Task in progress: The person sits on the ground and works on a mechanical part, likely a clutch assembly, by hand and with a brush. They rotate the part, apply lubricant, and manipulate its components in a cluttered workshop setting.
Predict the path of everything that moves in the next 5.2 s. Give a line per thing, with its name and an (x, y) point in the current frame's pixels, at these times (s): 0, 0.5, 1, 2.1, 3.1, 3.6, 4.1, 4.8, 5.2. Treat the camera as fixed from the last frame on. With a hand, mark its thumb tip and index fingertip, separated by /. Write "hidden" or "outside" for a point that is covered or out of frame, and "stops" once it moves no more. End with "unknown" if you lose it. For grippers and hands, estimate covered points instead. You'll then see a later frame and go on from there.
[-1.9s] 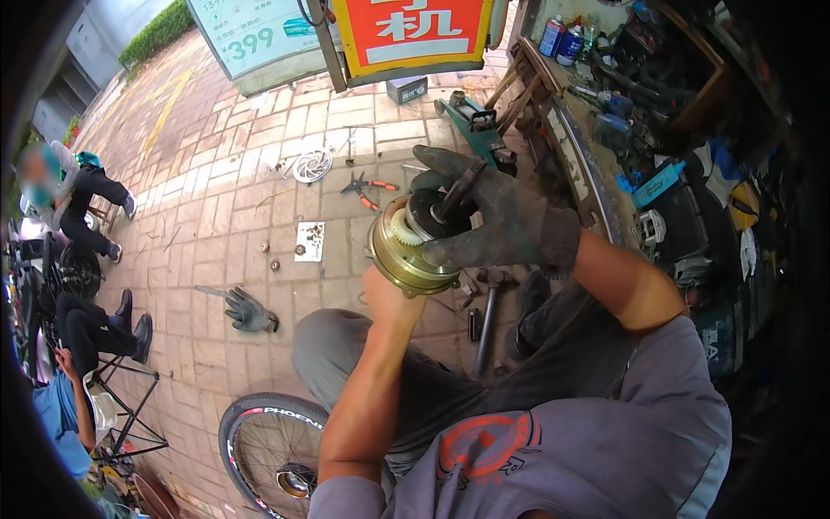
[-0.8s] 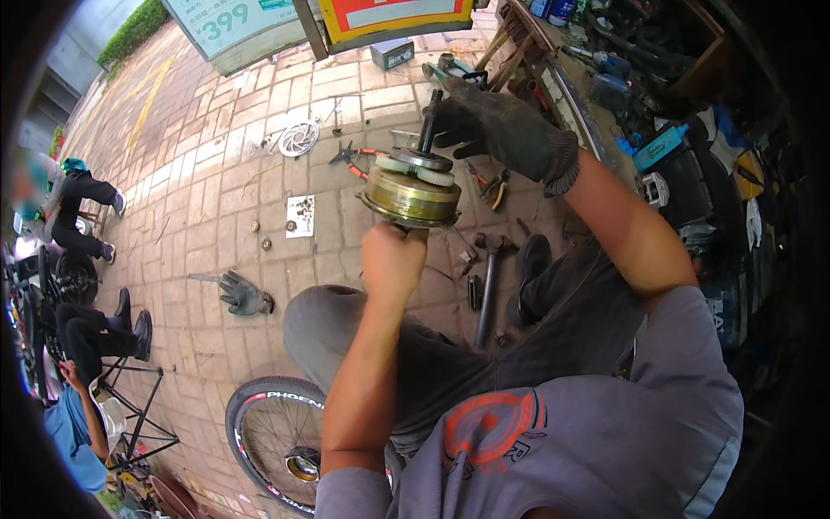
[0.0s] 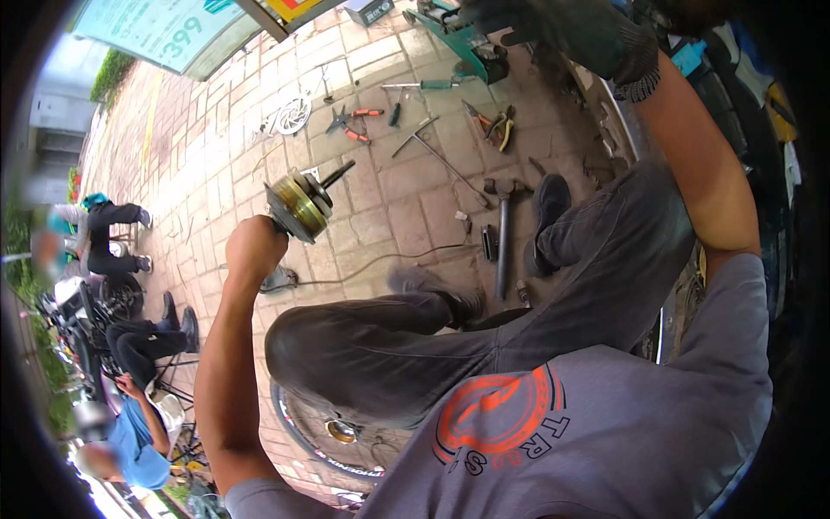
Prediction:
brass hub motor core with axle: (297, 209) (361, 184) (373, 172) (374, 178) (362, 137) (385, 109) (377, 128) (388, 121) (385, 121)
clutch plate with white planetary gears: (315, 192) hidden hidden (395, 174) (411, 86) (382, 1) (355, 0) (362, 24) (365, 36)
left hand: (280, 235)/(274, 237) (341, 188)/(338, 189) (357, 167)/(353, 169) (358, 177)/(351, 181) (365, 163)/(362, 132) (420, 160)/(414, 137) (415, 175)/(411, 152) (435, 179)/(434, 153) (444, 173)/(438, 144)
right hand: outside/(471, 3) (425, 81)/(443, 72) (457, 99)/(460, 115) (453, 112)/(449, 131) outside outside outside outside outside/(343, 0)

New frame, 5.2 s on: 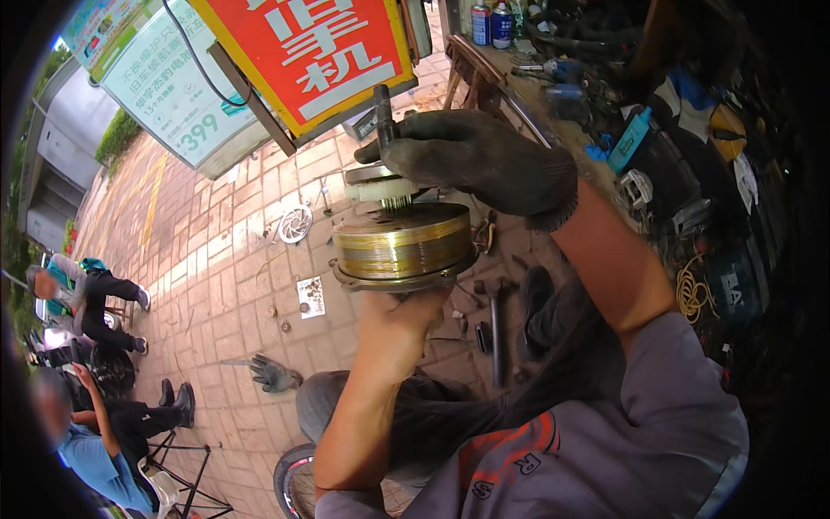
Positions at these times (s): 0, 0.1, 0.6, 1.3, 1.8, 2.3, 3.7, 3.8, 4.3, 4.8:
brass hub motor core with axle: (403, 247) (403, 246) (432, 230) (453, 222) (435, 228) (418, 266) (411, 241) (410, 250) (419, 252) (418, 233)
clutch plate with white planetary gears: (385, 179) (386, 165) (415, 121) (457, 118) (437, 155) (408, 210) (391, 181) (389, 192) (401, 185) (406, 172)
left hand: (447, 283)/(441, 262) (447, 282)/(440, 262) (470, 263)/(469, 259) (480, 259)/(471, 268) (463, 266)/(464, 259) (444, 281)/(446, 265) (441, 259)/(434, 242) (437, 263)/(434, 249) (443, 263)/(441, 242) (446, 257)/(435, 229)
right hand: (399, 161)/(376, 157) (402, 149)/(376, 142) (426, 122)/(394, 92) (441, 127)/(415, 108) (443, 123)/(405, 127) (437, 183)/(386, 177) (410, 142)/(389, 154) (411, 164)/(387, 165) (414, 170)/(390, 159) (422, 120)/(402, 124)

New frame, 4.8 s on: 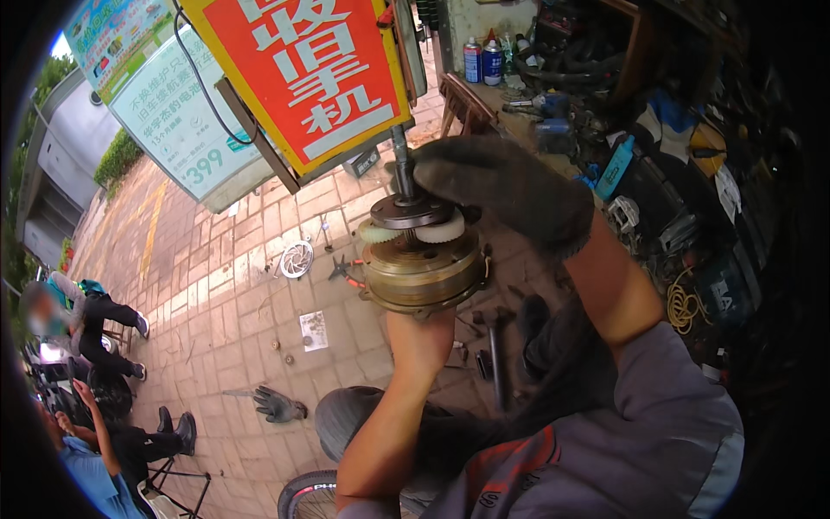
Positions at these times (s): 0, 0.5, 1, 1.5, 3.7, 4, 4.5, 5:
brass hub motor core with axle: (423, 270) (423, 270) (414, 274) (411, 289) (415, 255) (411, 255) (422, 249) (419, 299)
clutch plate with white planetary gears: (412, 217) (414, 213) (407, 221) (409, 234) (432, 200) (421, 200) (417, 199) (415, 245)
left hand: (449, 291)/(438, 267) (451, 285)/(435, 259) (448, 293)/(439, 274) (443, 309)/(439, 284) (449, 282)/(447, 276) (445, 284)/(446, 274) (457, 274)/(453, 279) (446, 296)/(435, 268)
right hand: (431, 177)/(411, 178) (456, 143)/(432, 142) (440, 166)/(417, 173) (439, 201)/(406, 195) (455, 176)/(438, 150) (450, 174)/(430, 150) (458, 173)/(424, 153) (441, 240)/(404, 220)

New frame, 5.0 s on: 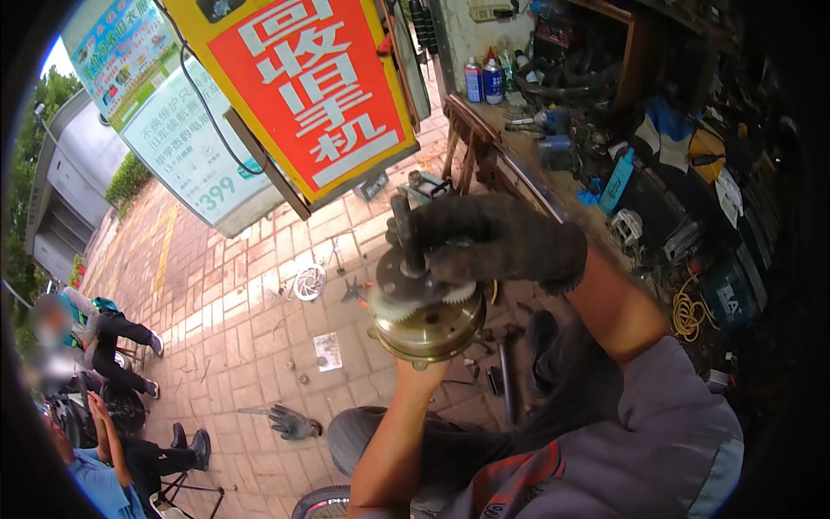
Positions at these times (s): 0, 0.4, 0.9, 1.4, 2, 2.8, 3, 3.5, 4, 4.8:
brass hub motor core with axle: (427, 322) (429, 330) (425, 298) (427, 277) (411, 287) (411, 271) (412, 264) (414, 275) (419, 276) (374, 334)
clutch plate with white planetary gears: (418, 278) (424, 285) (416, 254) (412, 238) (400, 244) (397, 236) (399, 230) (406, 240) (414, 240) (339, 297)
left hand: (453, 319)/(441, 293) (456, 313)/(445, 287) (447, 311)/(441, 291) (454, 300)/(450, 293) (438, 304)/(424, 280) (435, 292)/(427, 303) (436, 291)/(426, 299) (441, 296)/(428, 300) (444, 297)/(430, 283) (404, 316)/(395, 305)
right hand: (440, 273)/(408, 254) (446, 278)/(411, 247) (434, 240)/(410, 219) (437, 223)/(408, 201) (415, 209)/(382, 214) (412, 199)/(386, 210) (413, 198)/(394, 204) (414, 215)/(392, 220) (426, 218)/(395, 221) (447, 235)/(442, 216)

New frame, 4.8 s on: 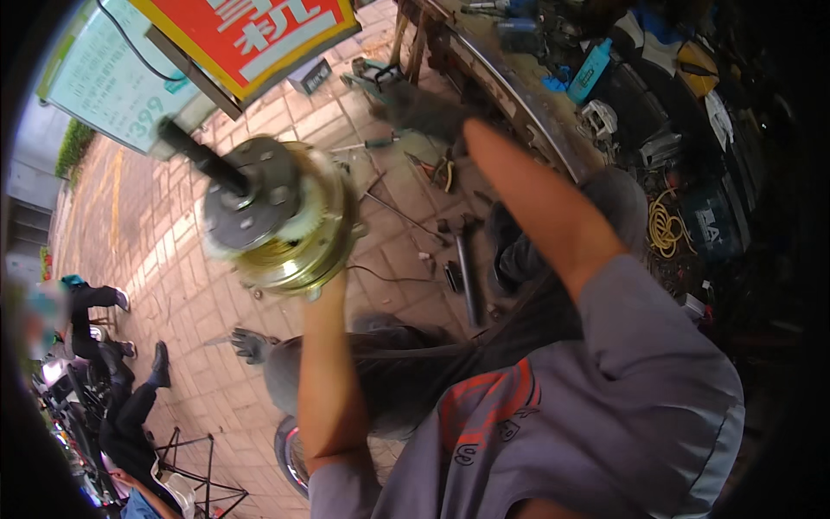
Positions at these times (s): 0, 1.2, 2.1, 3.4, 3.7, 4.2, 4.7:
brass hub motor core with axle: (298, 234) (280, 197) (286, 189) (287, 189) (285, 199) (299, 202) (306, 206)
clutch plate with white planetary gears: (254, 196) (251, 153) (263, 141) (263, 147) (261, 154) (281, 150) (291, 155)
left hand: (331, 207)/(321, 195) (304, 201)/(290, 187) (320, 205)/(297, 184) (325, 207)/(318, 195) (322, 212)/(311, 196) (327, 216)/(313, 193) (336, 219)/(315, 193)
right hand: (384, 119)/(378, 99) outside (136, 107)/(153, 63) (133, 114)/(170, 73) (165, 103)/(151, 92) (129, 69)/(162, 70) (158, 78)/(181, 71)

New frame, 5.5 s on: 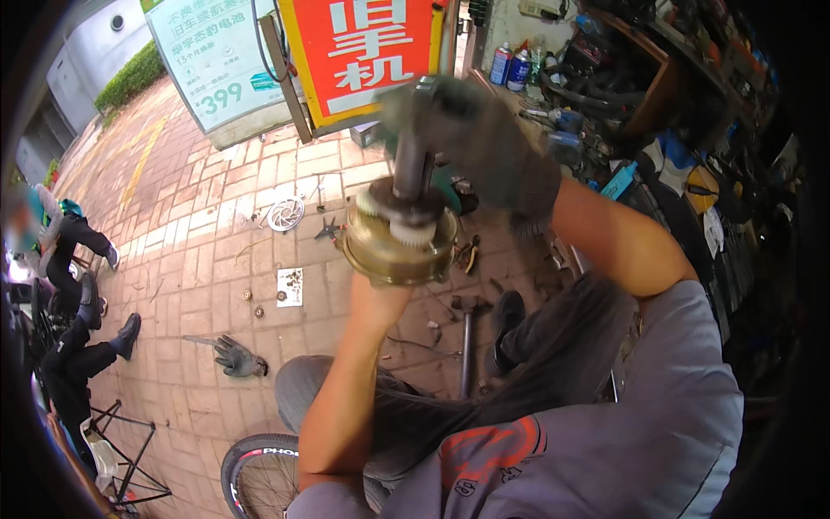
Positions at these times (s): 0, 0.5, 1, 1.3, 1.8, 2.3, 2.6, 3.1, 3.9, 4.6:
brass hub motor core with axle: (399, 245) (402, 247) (401, 236) (407, 244) (408, 239) (405, 242) (413, 245) (420, 242) (398, 260) (409, 247)
clutch plate with white planetary gears: (405, 206) (411, 208) (409, 195) (417, 203) (422, 197) (418, 203) (425, 203) (431, 199) (402, 213) (412, 204)
steel socket tube: (415, 153) (421, 156) (425, 125) (425, 146) (440, 137) (443, 125) (432, 151) (440, 149) (442, 144) (430, 152)
left hand: (420, 258)/(405, 227) (423, 258)/(404, 226) (426, 256)/(405, 223) (430, 264)/(401, 221) (434, 261)/(407, 218) (432, 256)/(405, 218) (438, 259)/(419, 227) (440, 272)/(427, 239) (423, 289)/(418, 262) (434, 287)/(436, 282)
right hand: (421, 88)/(410, 81) (429, 98)/(410, 87) (420, 86)/(405, 95) (418, 111)/(404, 114) (429, 118)/(414, 116) (433, 126)/(419, 119) (429, 112)/(415, 119) (442, 107)/(418, 91) (435, 110)/(422, 90) (422, 121)/(406, 109)

